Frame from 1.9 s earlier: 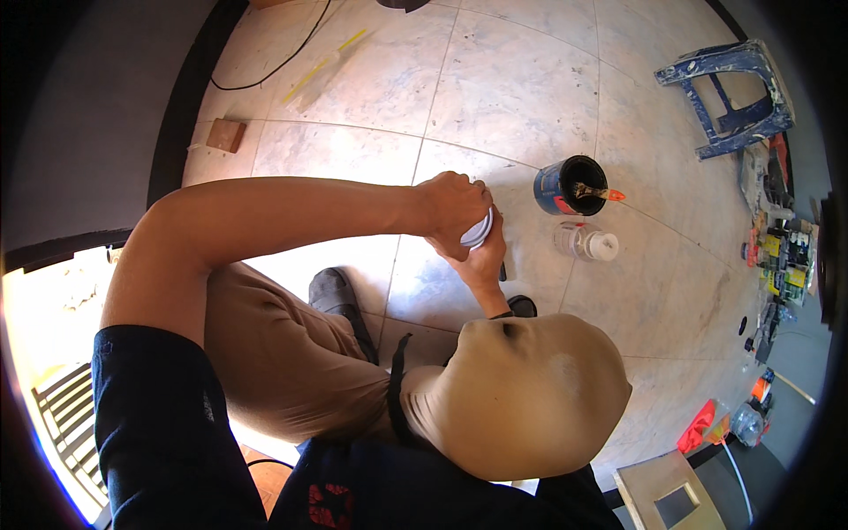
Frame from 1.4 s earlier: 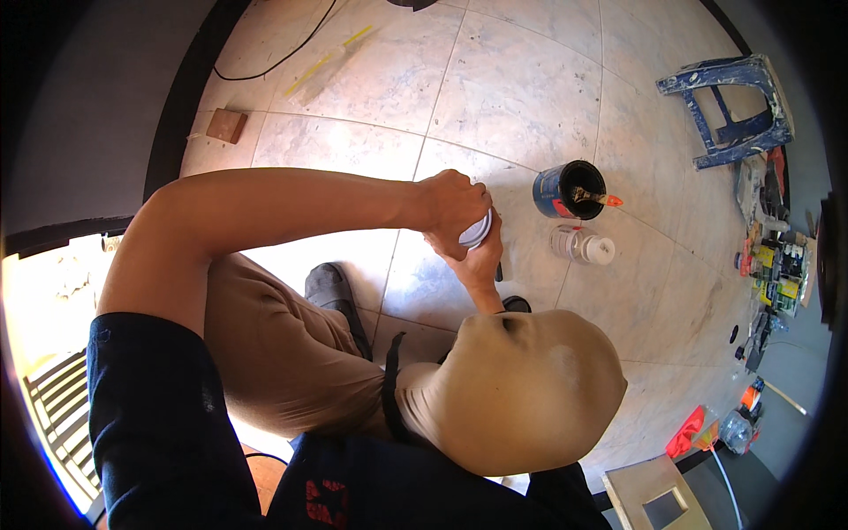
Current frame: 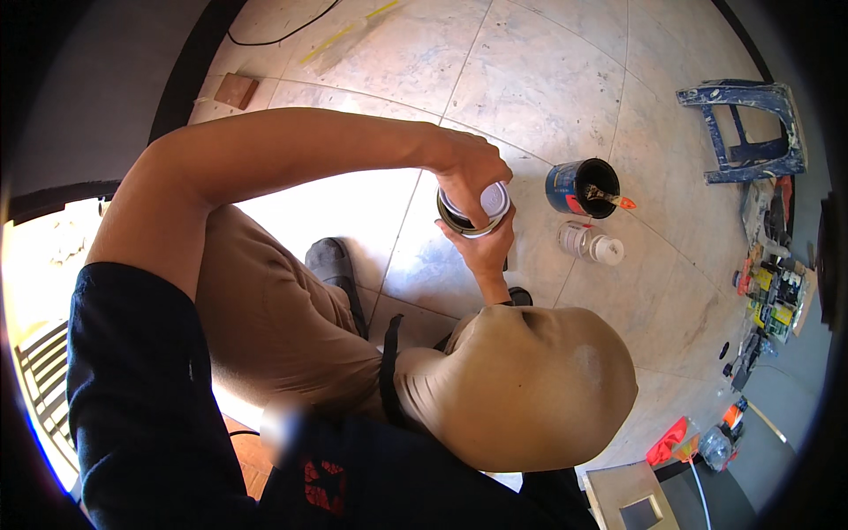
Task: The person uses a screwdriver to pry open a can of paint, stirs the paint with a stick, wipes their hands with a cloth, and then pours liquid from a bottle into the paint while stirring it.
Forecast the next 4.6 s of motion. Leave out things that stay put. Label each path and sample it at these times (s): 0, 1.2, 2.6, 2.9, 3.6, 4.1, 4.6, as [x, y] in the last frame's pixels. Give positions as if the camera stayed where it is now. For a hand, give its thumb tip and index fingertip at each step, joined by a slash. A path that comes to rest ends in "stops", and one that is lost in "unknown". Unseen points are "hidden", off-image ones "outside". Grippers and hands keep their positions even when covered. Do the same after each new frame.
red and blue paint can with gold rim: [469, 223] [466, 208] [621, 188] [576, 115] [572, 126] [573, 165] [564, 153]
round metal paint can lid: [484, 203] [402, 154] [397, 192] stops
paintbrush with orange-tipped handle: [608, 197] [608, 197] [608, 197] [608, 197] [612, 187] [645, 204] [644, 208]
left hand: [477, 224]/[485, 191] [405, 120]/[432, 156] [542, 256]/[640, 114] [524, 200]/[595, 77] [542, 182]/[594, 97] [540, 198]/[592, 130] [537, 186]/[580, 119]
right hand: [439, 222]/[498, 192] [440, 230]/[496, 191] [578, 311]/[687, 155] [600, 245]/[619, 241] [603, 188]/[613, 185] [640, 205]/[641, 201] [648, 209]/[639, 211]

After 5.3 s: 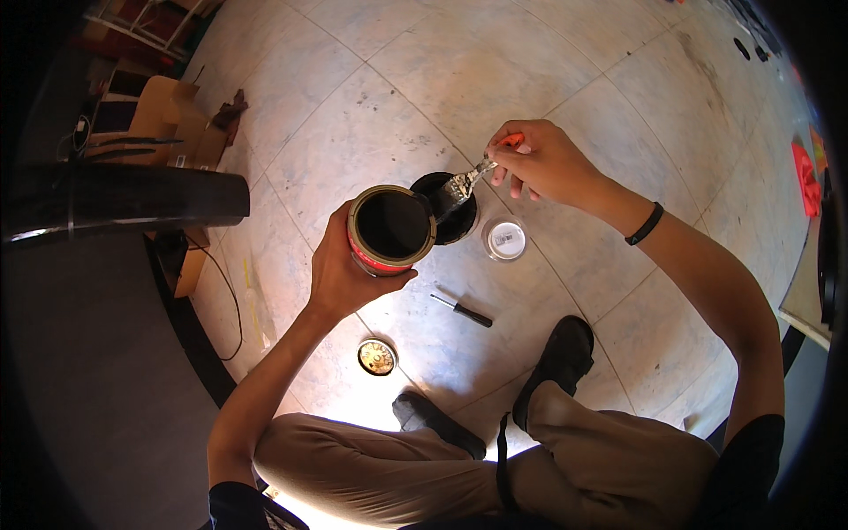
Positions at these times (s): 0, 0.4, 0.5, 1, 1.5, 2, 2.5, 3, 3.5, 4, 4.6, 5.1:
paintbrush with orange-tipped handle: [474, 175] [479, 171] [475, 175] [468, 175] [468, 176] [464, 174] [462, 173] [460, 174] [453, 170] [451, 173] [454, 179] [461, 175]
right hand: [491, 150]/[492, 159] [487, 160]/[489, 158] [482, 166]/[484, 159] [481, 173]/[479, 167] [478, 175]/[477, 168] [472, 170]/[475, 161] [471, 169]/[473, 162] [468, 171]/[469, 163] [465, 169]/[467, 166] [463, 173]/[469, 171] [461, 179]/[465, 178] [465, 158]/[470, 161]

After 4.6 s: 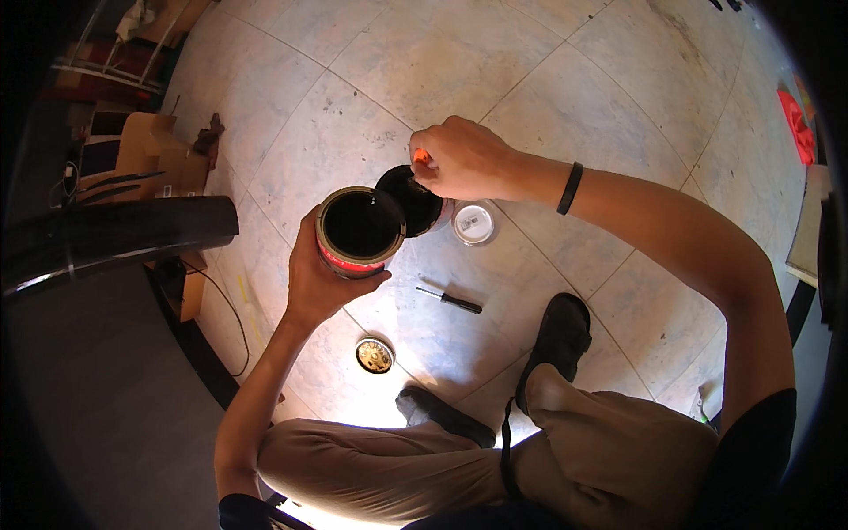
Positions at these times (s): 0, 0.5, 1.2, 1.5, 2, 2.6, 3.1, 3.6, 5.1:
red and blue paint can with gold rim: [360, 231] [358, 231] [362, 232] [363, 234] [370, 239] [354, 258] [324, 266] [302, 278] [342, 318]
paintbrush with orange-tipped handle: [417, 170] [424, 165] [432, 179] [433, 178] [430, 178] [439, 169] [427, 172] [431, 173] [381, 219]
left hand: [386, 276]/[341, 204] [386, 276]/[340, 206] [389, 273]/[342, 209] [389, 274]/[340, 211] [393, 278]/[343, 215] [389, 296]/[332, 231] [361, 311]/[291, 240] [330, 341]/[294, 275] [411, 370]/[356, 329]
right hand: [422, 169]/[427, 167] [421, 147]/[431, 149] [449, 140]/[457, 167] [453, 137]/[454, 158] [458, 137]/[455, 157] [467, 135]/[464, 152] [426, 154]/[433, 165] [416, 173]/[427, 171] [339, 307]/[330, 285]

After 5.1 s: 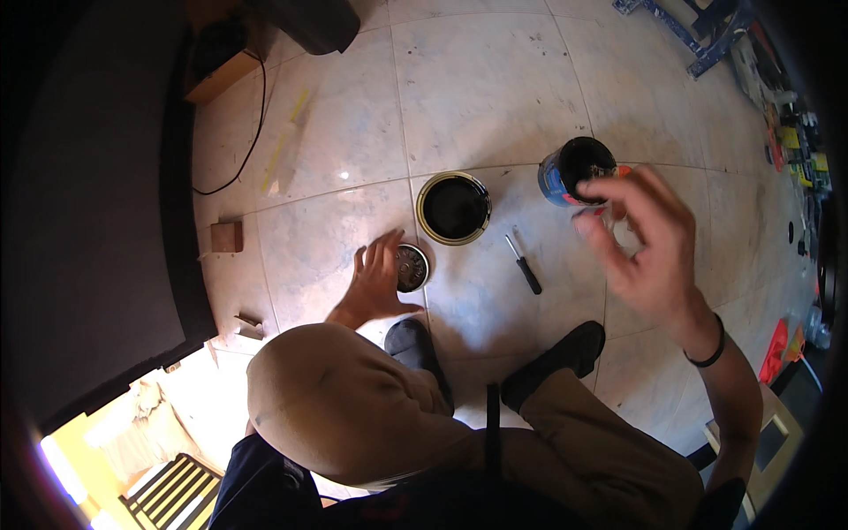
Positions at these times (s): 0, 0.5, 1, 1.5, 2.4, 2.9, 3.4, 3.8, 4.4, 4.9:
round metal paint can lid: [409, 268] [403, 274] [426, 255] [445, 202] [452, 211] [451, 206] [440, 214] [427, 216] [412, 212] [412, 212]
left hand: [420, 304]/[401, 229] [414, 300]/[389, 238] [395, 266]/[436, 207] [303, 232]/[339, 196] [300, 216]/[360, 198] [286, 180]/[344, 161] [260, 185]/[313, 158] [234, 226]/[279, 196] [231, 263]/[272, 231] [229, 258]/[273, 224]
right hand: [582, 212]/[597, 189] [484, 328]/[492, 279] [434, 306]/[427, 196] [466, 230]/[446, 148] [475, 237]/[441, 178] [449, 208]/[437, 128] [409, 185]/[420, 123] [378, 149]/[392, 95] [395, 101]/[406, 66] [397, 134]/[419, 78]

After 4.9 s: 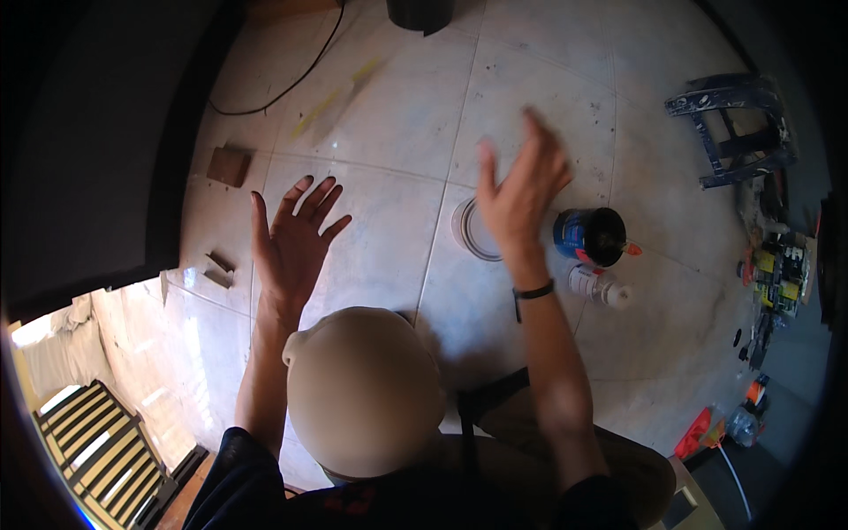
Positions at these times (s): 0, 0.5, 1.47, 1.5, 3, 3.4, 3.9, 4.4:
red and blue paint can with gold rim: [472, 229] [472, 229] [472, 229] [472, 229] [472, 229] [499, 232] [437, 178] [688, 163]
round metal paint can lid: [480, 232] [480, 232] [480, 232] [480, 232] [480, 232] [508, 232] [444, 175] [706, 148]
left hand: [249, 194]/[311, 176] [238, 197]/[302, 175] [378, 151]/[414, 136] [383, 145]/[418, 128] [477, 278]/[450, 196] [491, 262]/[472, 195] [423, 202]/[374, 135] [645, 148]/[672, 57]
right hand: [481, 147]/[527, 111] [436, 165]/[468, 124] [674, 230]/[669, 168] [669, 231]/[664, 170] [502, 148]/[531, 122] [723, 161]/[633, 146] [766, 306]/[705, 271] [751, 358]/[729, 323]

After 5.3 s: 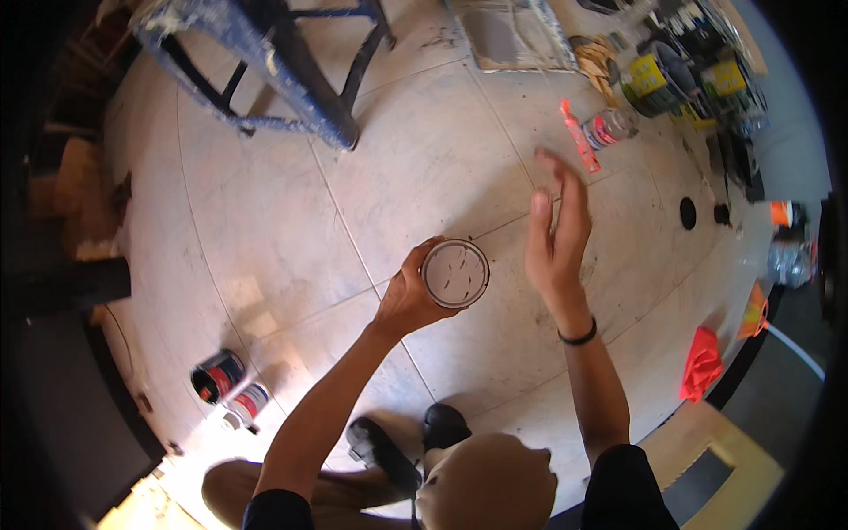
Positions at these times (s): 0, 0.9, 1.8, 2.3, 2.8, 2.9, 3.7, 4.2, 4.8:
red and blue paint can with gold rim: [453, 274] [472, 259] [550, 245] [630, 216] stops
round metal paint can lid: [456, 273] [481, 260] [554, 240] [639, 216] stops
yellow cloth rag: [596, 64] [596, 64] [596, 64] [608, 66] [618, 54] [632, 63] [495, 208] [487, 261] [469, 256]
left hand: [462, 305]/[427, 239] [510, 285]/[449, 248] [540, 269]/[500, 221] [607, 265]/[580, 204] [536, 187]/[515, 148] [573, 157]/[547, 108] [523, 297]/[540, 257] [531, 295]/[552, 300] [452, 317]/[455, 296]
right hand: [526, 193]/[545, 156] [598, 88]/[560, 61] [669, 219]/[646, 186] [622, 71]/[622, 66] [654, 41]/[624, 36] [680, 47]/[642, 37] [642, 64]/[437, 52] [727, 123]/[553, 4] [657, 71]/[513, 53]

